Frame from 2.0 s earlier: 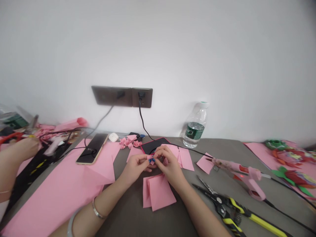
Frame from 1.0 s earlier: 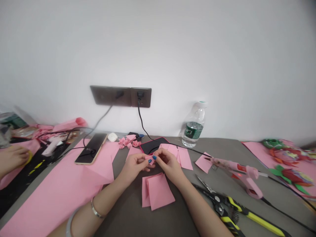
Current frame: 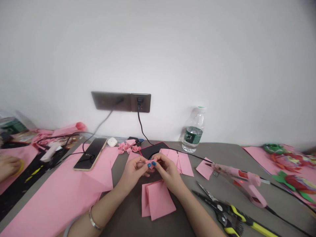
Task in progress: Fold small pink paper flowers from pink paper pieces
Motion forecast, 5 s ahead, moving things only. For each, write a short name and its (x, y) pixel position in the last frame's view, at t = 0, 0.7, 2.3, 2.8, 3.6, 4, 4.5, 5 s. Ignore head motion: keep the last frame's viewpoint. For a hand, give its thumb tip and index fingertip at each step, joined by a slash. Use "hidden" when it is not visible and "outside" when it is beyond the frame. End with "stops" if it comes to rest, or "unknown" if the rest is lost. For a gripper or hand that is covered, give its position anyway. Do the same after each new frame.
small folded pink paper piece: (150, 163) (150, 161) (150, 162) (153, 157) stops
right hand: (153, 160)/(153, 164) (154, 159)/(154, 161) (153, 159)/(153, 162) (157, 155)/(155, 157) (154, 160)/(152, 153) (155, 159)/(153, 152) stops

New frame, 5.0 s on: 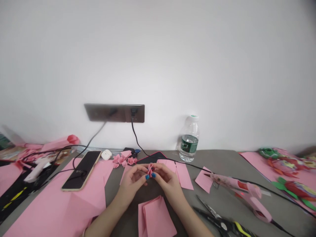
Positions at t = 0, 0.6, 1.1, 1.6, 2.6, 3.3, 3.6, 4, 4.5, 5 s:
right hand: (152, 172)/(150, 166) (149, 176)/(151, 167) (152, 173)/(155, 169) (151, 175)/(155, 172) (154, 172)/(152, 176) stops

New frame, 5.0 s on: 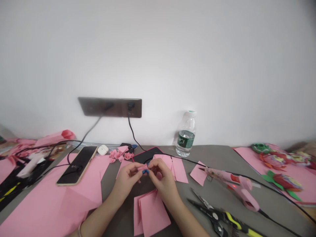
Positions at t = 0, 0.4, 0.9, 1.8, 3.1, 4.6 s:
left hand: (145, 170)/(147, 168) (146, 170)/(149, 168) (146, 169)/(147, 164) (147, 169)/(145, 170) (147, 170)/(140, 169) (145, 172)/(145, 174)

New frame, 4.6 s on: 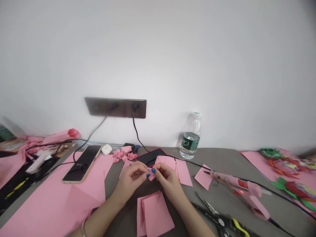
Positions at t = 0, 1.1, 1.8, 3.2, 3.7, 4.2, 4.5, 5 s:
left hand: (148, 173)/(149, 175) (150, 170)/(147, 173) (150, 170)/(147, 172) (148, 174)/(149, 175) (148, 173)/(149, 176) (147, 173)/(150, 177) (147, 166)/(147, 168) (151, 172)/(150, 176)

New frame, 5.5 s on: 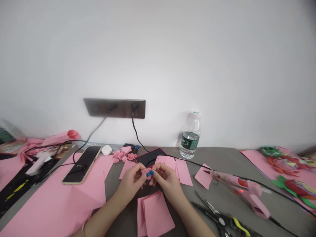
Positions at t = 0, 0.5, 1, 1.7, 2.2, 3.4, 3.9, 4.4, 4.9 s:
left hand: (150, 171)/(147, 178) (149, 171)/(147, 174) (150, 175)/(150, 176) (151, 174)/(148, 177) (151, 178)/(148, 179) (148, 169)/(149, 169) (151, 173)/(149, 175) (150, 170)/(145, 177) (147, 170)/(144, 180)

